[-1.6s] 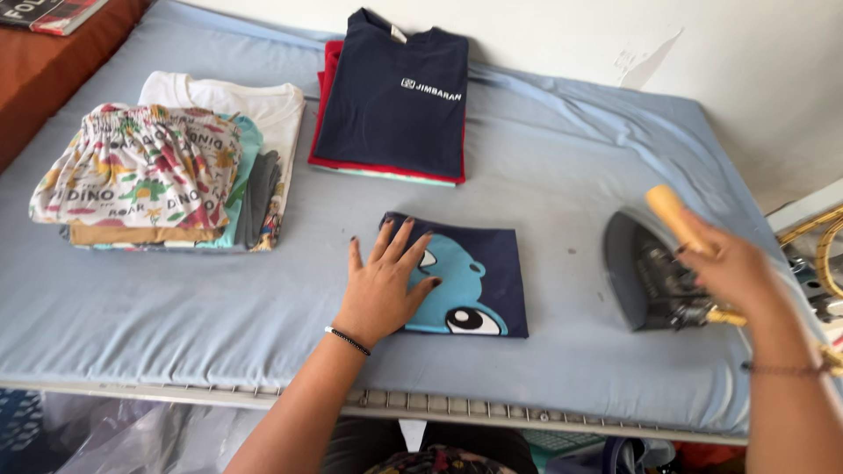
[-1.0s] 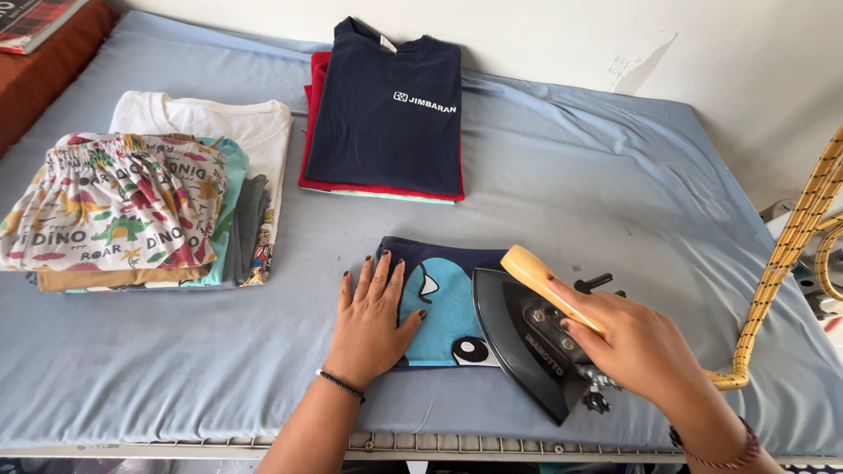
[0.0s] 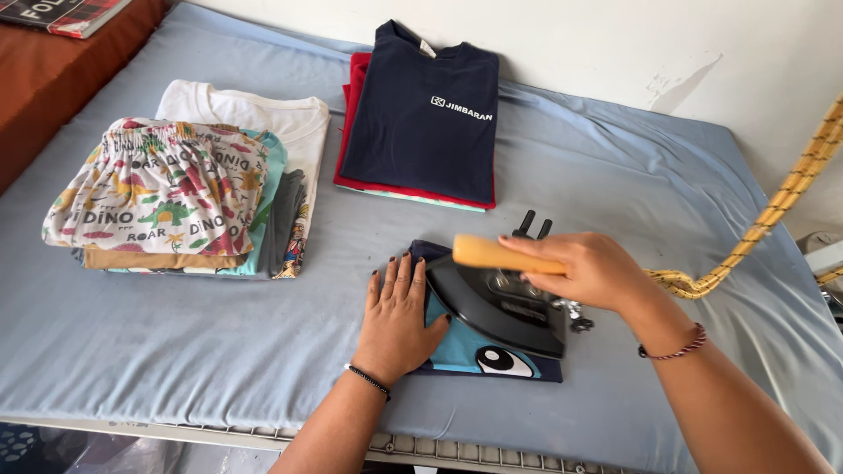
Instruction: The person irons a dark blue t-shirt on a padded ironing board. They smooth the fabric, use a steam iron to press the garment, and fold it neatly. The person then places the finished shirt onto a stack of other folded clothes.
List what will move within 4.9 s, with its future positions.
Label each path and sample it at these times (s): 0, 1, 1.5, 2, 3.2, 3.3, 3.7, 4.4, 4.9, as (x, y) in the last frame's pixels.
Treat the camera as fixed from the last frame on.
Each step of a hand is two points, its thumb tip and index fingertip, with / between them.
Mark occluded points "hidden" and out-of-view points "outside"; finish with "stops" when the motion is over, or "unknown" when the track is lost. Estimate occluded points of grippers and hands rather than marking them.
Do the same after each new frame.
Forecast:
black steam iron with wooden handle: (503, 296) (499, 289) (505, 335) (509, 344) (629, 303) (651, 309) (681, 316) stops
dark blue t-shirt with cartoon print: (464, 336) (464, 336) (464, 336) (464, 336) (464, 336) (464, 336) (464, 336) (636, 227) (551, 318)
left hand: (445, 317)/(416, 259) (418, 296)/(416, 254) (423, 289)/(417, 255) (422, 289)/(417, 256) (417, 288)/(414, 255) (418, 289)/(415, 256) (417, 288)/(415, 257) (416, 285)/(411, 255) (472, 377)/(490, 321)
right hand: (527, 278)/(503, 236) (527, 273)/(501, 230) (537, 323)/(504, 283) (544, 331)/(515, 288) (651, 295)/(655, 245) (672, 297)/(678, 248) (549, 335)/(576, 342) (648, 209)/(662, 200) (549, 399)/(546, 362)

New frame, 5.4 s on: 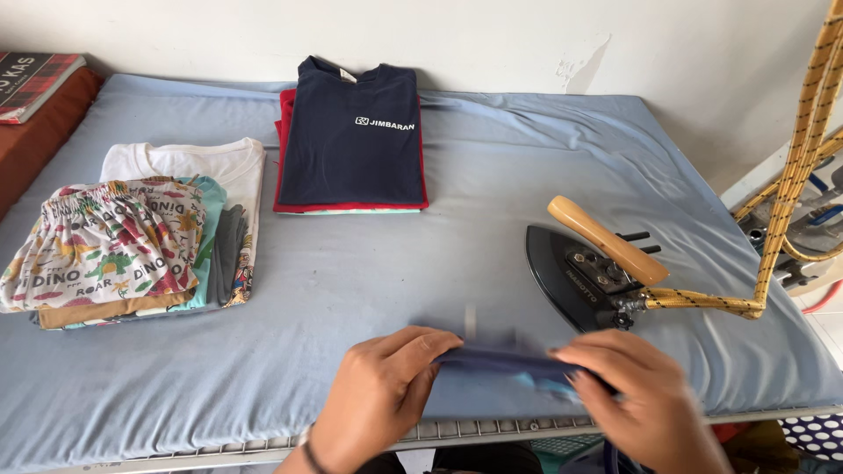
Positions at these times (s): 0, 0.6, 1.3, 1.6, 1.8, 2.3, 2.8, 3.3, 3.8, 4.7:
black steam iron with wooden handle: (587, 270) (587, 270) (578, 275) (592, 280) (544, 311) (511, 339) (518, 291) (517, 280) (495, 344) (438, 276)
dark blue t-shirt with cartoon print: (507, 369) (481, 222) (434, 283) stops
left hand: (428, 363)/(447, 344) (420, 277)/(435, 263) (429, 367)/(426, 336) (425, 360)/(421, 336) (425, 361)/(423, 337) (425, 362)/(423, 341) (425, 360)/(422, 339) (424, 359)/(421, 338) (423, 359)/(420, 341) (421, 354)/(413, 350)
right hand: (578, 369)/(566, 353) (531, 278)/(524, 268) (592, 253)/(587, 211) (619, 279)/(631, 240) (580, 303)/(579, 267) (538, 330)/(516, 285) (540, 271)/(529, 232) (535, 257)/(525, 219) (535, 336)/(507, 300) (450, 252)/(430, 219)

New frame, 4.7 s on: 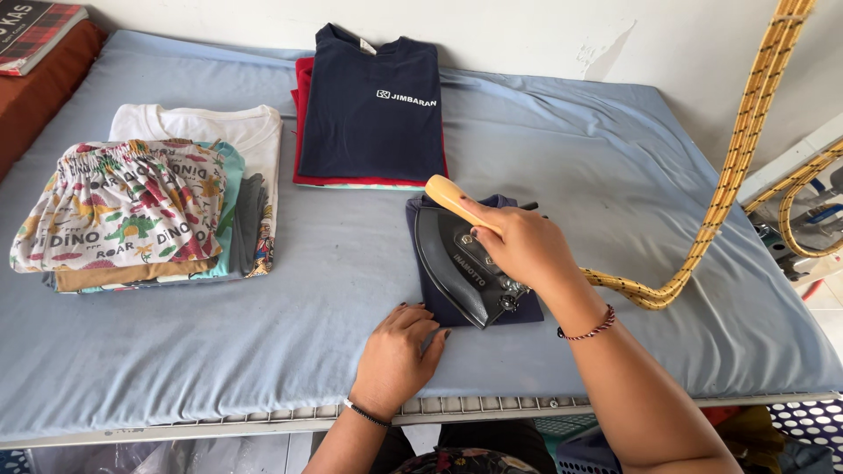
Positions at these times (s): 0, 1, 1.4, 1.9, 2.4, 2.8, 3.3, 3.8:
black steam iron with wooden handle: (465, 257) (497, 255) (533, 318) (538, 258) (493, 311) (458, 249) (508, 317) (620, 285)
left hand: (443, 334)/(436, 329) (438, 335)/(433, 327) (443, 339)/(441, 317) (442, 339)/(441, 321) (443, 338)/(439, 322) (439, 340)/(438, 324) (438, 340)/(436, 325) (431, 323)/(409, 301)
right hand: (479, 232)/(461, 198) (520, 237)/(505, 198) (558, 308)/(541, 269) (559, 238)/(552, 201) (524, 302)/(503, 273) (475, 222)/(458, 191) (536, 303)/(524, 276) (643, 257)/(648, 231)

